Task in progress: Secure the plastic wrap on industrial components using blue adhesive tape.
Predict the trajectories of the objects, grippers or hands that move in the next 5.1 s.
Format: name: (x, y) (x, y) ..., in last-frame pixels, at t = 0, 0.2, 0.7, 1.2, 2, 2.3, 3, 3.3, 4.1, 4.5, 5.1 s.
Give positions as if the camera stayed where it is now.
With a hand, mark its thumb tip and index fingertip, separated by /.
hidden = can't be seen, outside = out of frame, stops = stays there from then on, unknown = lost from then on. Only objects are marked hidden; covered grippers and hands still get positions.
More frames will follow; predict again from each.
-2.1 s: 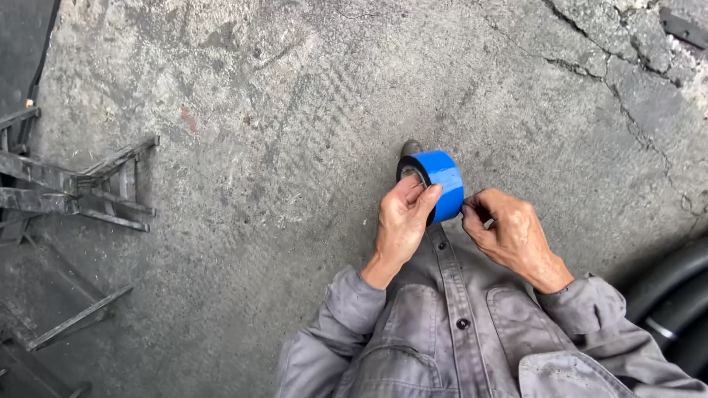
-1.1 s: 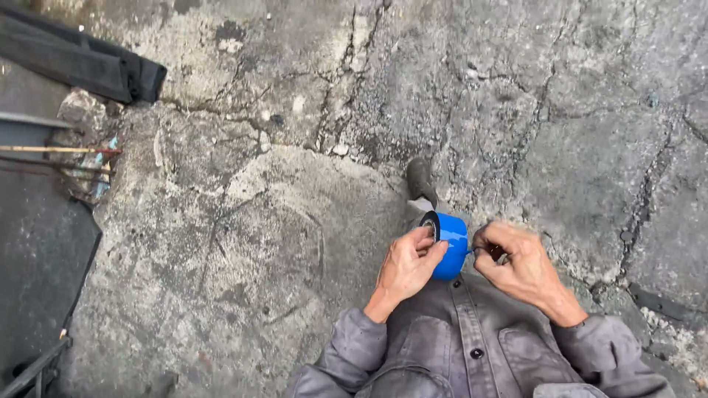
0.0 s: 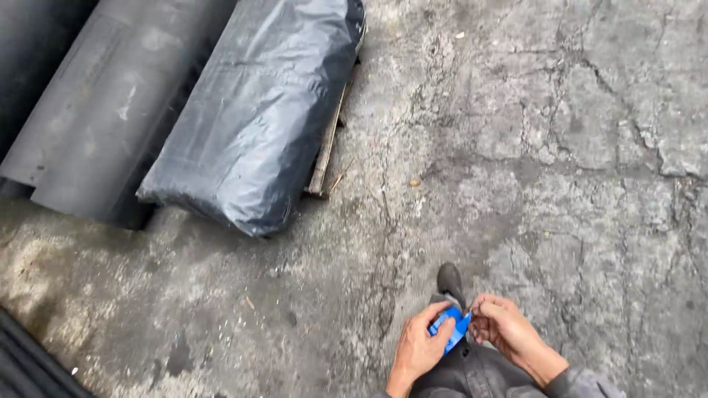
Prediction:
roll of blue adhesive tape: (449, 328) (466, 197) outside outside outside outside outside outside outside outside outside
left hand: (443, 318)/(439, 303) (473, 190)/(471, 176) outside outside outside outside outside outside outside outside outside
right hand: (469, 308)/(466, 312) (493, 197)/(487, 200) outside outside outside outside outside outside outside outside outside

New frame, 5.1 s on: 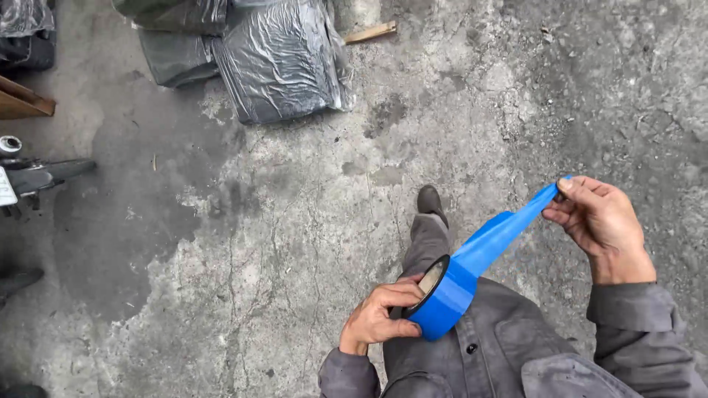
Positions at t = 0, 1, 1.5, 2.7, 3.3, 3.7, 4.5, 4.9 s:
roll of blue adhesive tape: (440, 298) outside outside outside outside outside outside outside
left hand: (415, 340)/(419, 320) outside outside outside outside outside outside outside
right hand: (568, 181)/(558, 188) outside outside outside unknown

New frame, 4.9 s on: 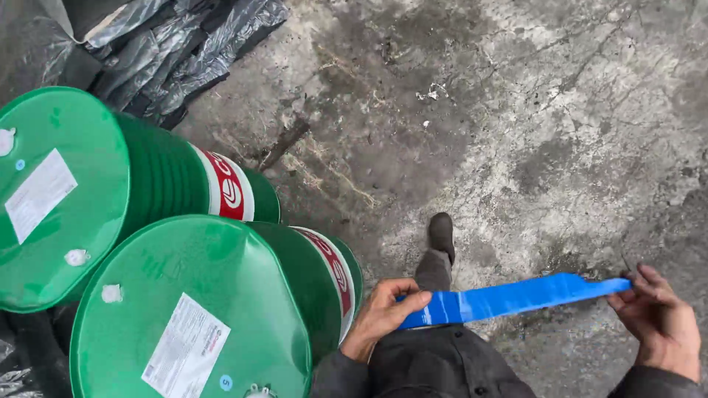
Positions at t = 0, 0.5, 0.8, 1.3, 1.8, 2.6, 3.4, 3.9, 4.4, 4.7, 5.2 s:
roll of blue adhesive tape: (427, 310) (440, 31) outside outside outside outside outside outside outside outside outside
left hand: (428, 298)/(421, 306) outside outside outside outside outside outside outside outside outside outside
right hand: (638, 281)/(642, 271) (564, 30)/(556, 32) outside outside outside outside outside outside outside outside outside

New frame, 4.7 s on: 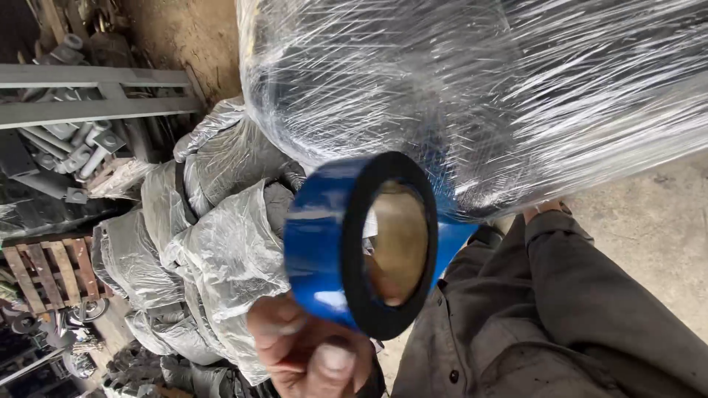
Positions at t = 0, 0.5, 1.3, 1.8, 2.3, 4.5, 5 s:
roll of blue adhesive tape: (361, 245) outside (136, 153) outside outside outside outside
left hand: (345, 324)/(306, 284) (61, 161)/outside (113, 154)/(87, 128) outside outside outside outside
right hand: (541, 206)/(535, 209) (494, 153)/(490, 157) (482, 199)/(480, 188) (472, 262)/(474, 256) (383, 231)/(408, 180) (438, 149)/(484, 105) unknown

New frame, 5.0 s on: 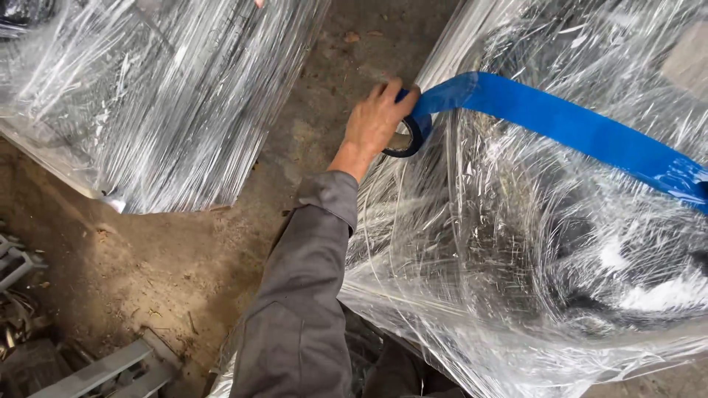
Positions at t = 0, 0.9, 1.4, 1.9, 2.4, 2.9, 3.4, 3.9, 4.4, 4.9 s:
roll of blue adhesive tape: (405, 124) (374, 125) (348, 122) (332, 136) (358, 157) (359, 161) (359, 156) (351, 151) (348, 144) (346, 149)
left hand: (395, 107)/(416, 89) (370, 117)/(384, 92) (348, 120)/(360, 98) (333, 142)/(351, 124) (362, 162)/(377, 143) (352, 167)/(369, 151) (363, 154)/(371, 155) (366, 153)/(370, 150) (362, 150)/(366, 144) (359, 149)/(363, 147)

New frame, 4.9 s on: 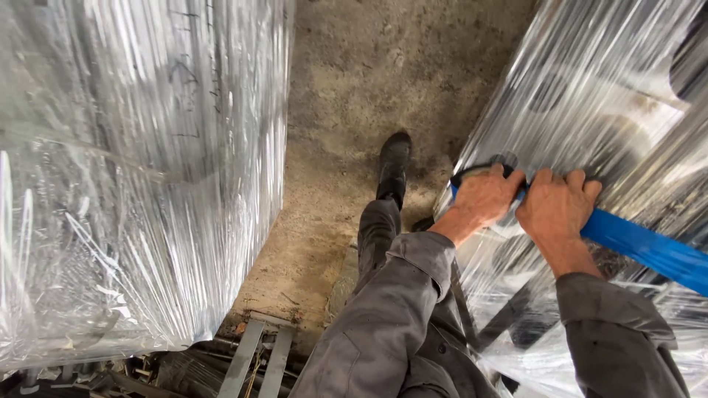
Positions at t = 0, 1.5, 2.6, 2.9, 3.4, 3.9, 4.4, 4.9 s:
roll of blue adhesive tape: (483, 184) outside outside outside outside outside outside outside
left hand: (514, 188)/(515, 177) outside outside outside outside outside outside outside
right hand: (532, 197)/(546, 187) outside/(540, 381) outside outside outside outside outside outside

